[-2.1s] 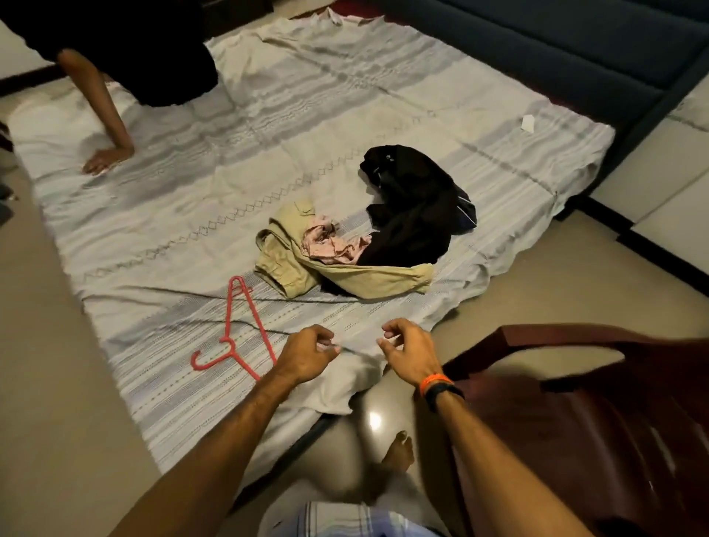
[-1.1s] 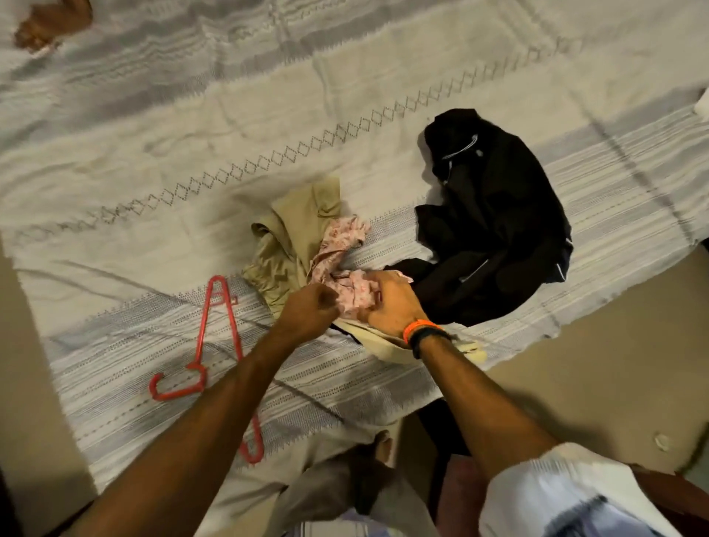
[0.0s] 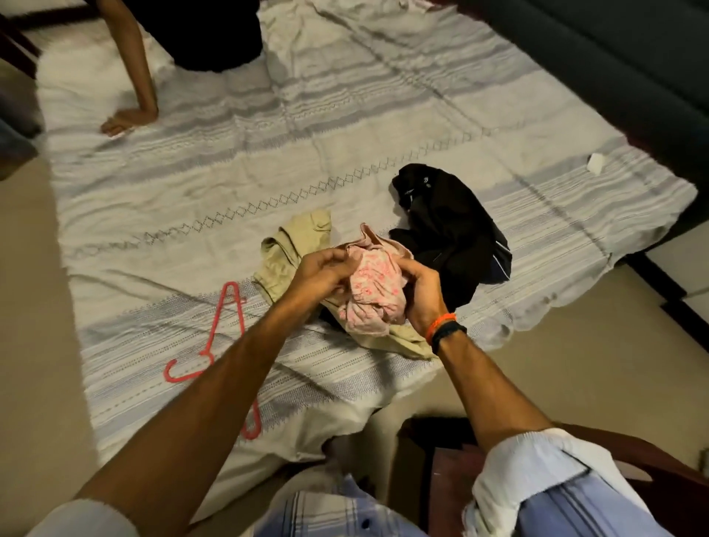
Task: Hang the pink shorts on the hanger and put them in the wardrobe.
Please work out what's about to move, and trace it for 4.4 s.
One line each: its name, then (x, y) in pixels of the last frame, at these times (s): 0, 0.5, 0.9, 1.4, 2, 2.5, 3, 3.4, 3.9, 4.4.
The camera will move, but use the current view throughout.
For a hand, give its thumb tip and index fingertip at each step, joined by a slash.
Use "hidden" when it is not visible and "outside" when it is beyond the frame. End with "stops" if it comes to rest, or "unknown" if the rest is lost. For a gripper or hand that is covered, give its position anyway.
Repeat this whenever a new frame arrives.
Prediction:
pink floral shorts: (373, 288) (335, 346) (299, 383) (334, 347) (418, 386) (520, 411) (524, 409) (513, 393) (521, 401) (504, 392)
left hand: (357, 263)/(357, 263) (335, 317)/(340, 298) (296, 307)/(324, 296) (344, 303)/(341, 285) (477, 318)/(463, 296) (583, 318)/(560, 287) (570, 298)/(528, 236) (542, 281)/(507, 241) (528, 286)/(508, 271) (559, 294)/(530, 286)
right hand: (393, 260)/(373, 255) (356, 324)/(368, 293) (313, 322)/(321, 300) (337, 328)/(362, 323) (469, 361)/(493, 361) (603, 419)/(650, 446) outside outside outside (704, 397)/(697, 403)

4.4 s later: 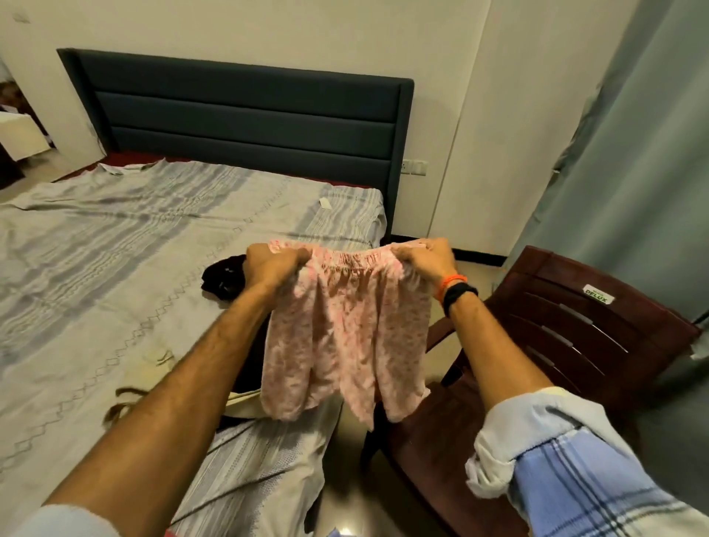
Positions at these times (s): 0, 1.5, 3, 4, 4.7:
pink floral shorts: (346, 327) (339, 360) (208, 500) (195, 509) (267, 463)
red plastic hanger: outside outside outside outside (194, 490)
left hand: (311, 252)/(300, 259) (348, 290)/(339, 275) outside outside (222, 402)/(240, 418)
right hand: (389, 252)/(395, 258) (366, 273)/(368, 257) (181, 499)/(184, 499) (156, 517)/(176, 505) (260, 403)/(264, 399)

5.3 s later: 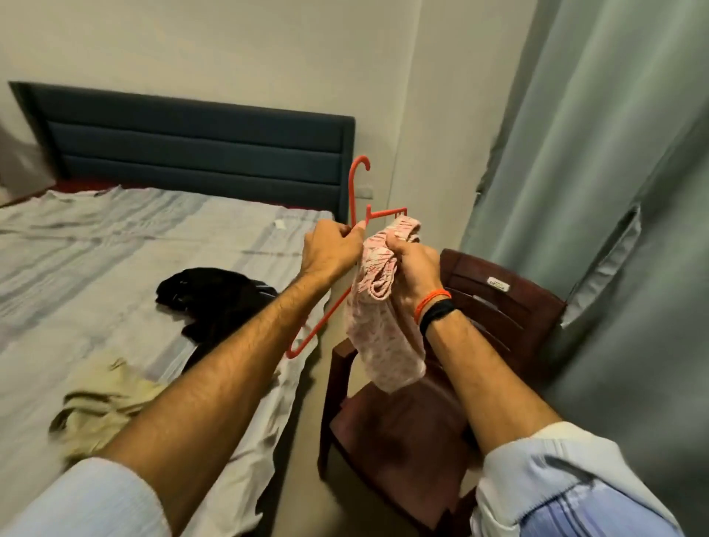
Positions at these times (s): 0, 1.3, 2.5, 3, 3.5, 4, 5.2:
pink floral shorts: (382, 304) (413, 320) (414, 306) (427, 314) (433, 287) (444, 295) (444, 305)
red plastic hanger: (352, 249) (414, 238) (451, 226) (441, 234) (465, 225) (464, 223) (456, 218)
left hand: (362, 218)/(362, 247) (432, 211)/(440, 226) (410, 240)/(392, 258) (425, 256)/(416, 262) (413, 252)/(410, 259) (451, 270)/(442, 263) (401, 230)/(386, 230)
right hand: (380, 246)/(378, 244) (447, 197)/(428, 224) (450, 201)/(456, 217) (438, 217)/(448, 227) (464, 213)/(474, 222) (459, 199)/(464, 211) (452, 192)/(457, 204)

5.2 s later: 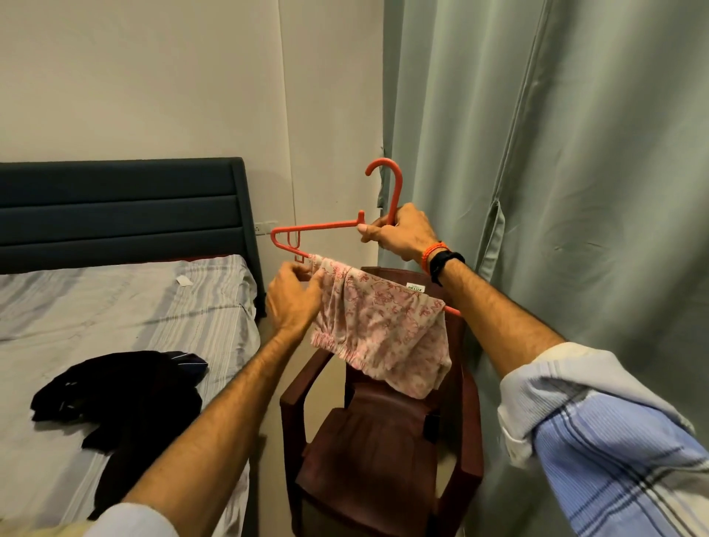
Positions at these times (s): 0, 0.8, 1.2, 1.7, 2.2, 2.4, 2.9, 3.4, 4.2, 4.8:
pink floral shorts: (380, 327) (363, 329) (361, 330) (365, 317) (382, 326) (379, 326) (377, 327) (380, 333) (403, 353) (674, 472)
red plastic hanger: (370, 246) (364, 256) (360, 248) (362, 247) (368, 248) (365, 247) (361, 250) (366, 256) (403, 282) outside
left hand: (322, 267)/(307, 269) (286, 280)/(278, 283) (397, 299)/(390, 294) (405, 295)/(409, 290) (332, 271)/(324, 272) (306, 261)/(296, 266) (300, 259)/(300, 266) (301, 271)/(294, 277) (386, 261)/(385, 267) (701, 338)/(681, 351)
right hand: (360, 223)/(366, 232) (357, 237)/(365, 246) (349, 226)/(358, 238) (350, 224)/(360, 235) (358, 224)/(364, 236) (356, 224)/(364, 236) (353, 227)/(360, 239) (358, 238)/(365, 248) (393, 267)/(410, 278) outside

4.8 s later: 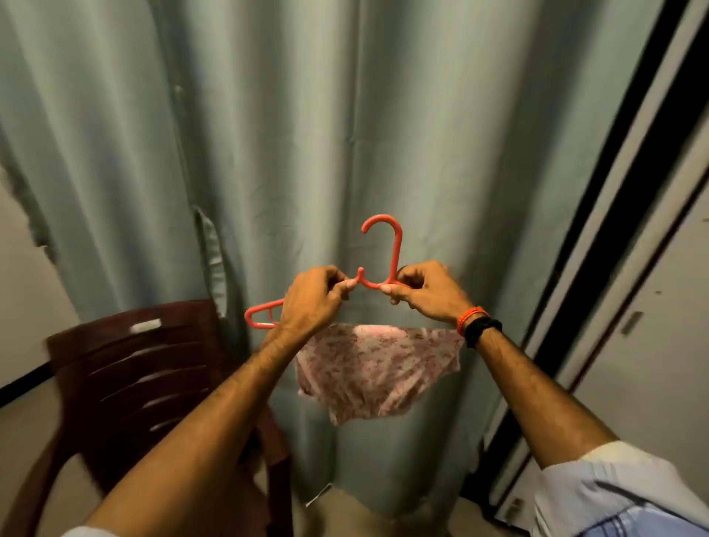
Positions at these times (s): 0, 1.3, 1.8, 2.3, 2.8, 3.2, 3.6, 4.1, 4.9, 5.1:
pink floral shorts: (374, 369) outside outside outside outside outside outside outside outside outside
red plastic hanger: (371, 299) outside outside outside outside outside hidden hidden hidden hidden
left hand: (356, 279)/(351, 291) outside outside outside outside outside unknown
right hand: (381, 288)/(388, 296) outside outside outside outside outside unknown

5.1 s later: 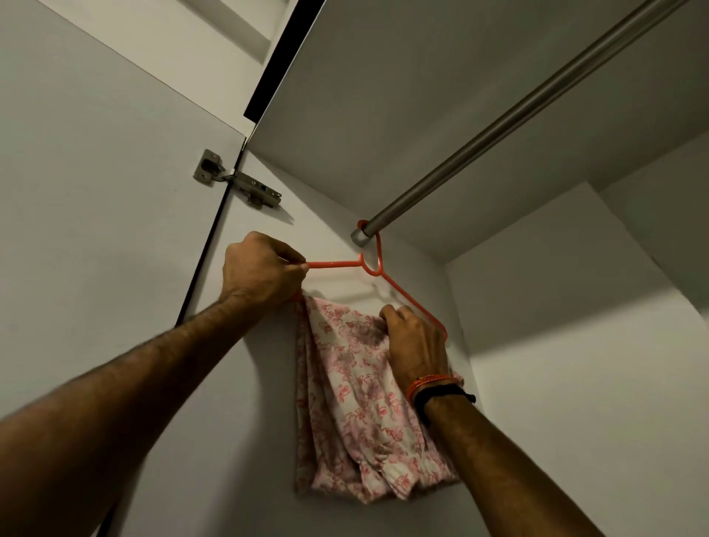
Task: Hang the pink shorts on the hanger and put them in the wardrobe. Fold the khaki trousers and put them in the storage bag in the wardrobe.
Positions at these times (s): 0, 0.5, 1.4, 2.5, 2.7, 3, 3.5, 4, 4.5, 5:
pink floral shorts: (363, 401) (346, 388) (309, 429) hidden hidden hidden hidden hidden hidden hidden
red plastic hanger: (370, 281) (357, 275) (295, 292) hidden hidden hidden hidden hidden hidden hidden
left hand: (309, 260)/(303, 255) (292, 286)/(237, 252) outside unknown
right hand: (384, 321)/(381, 311) (387, 349)/(392, 317) outside unknown

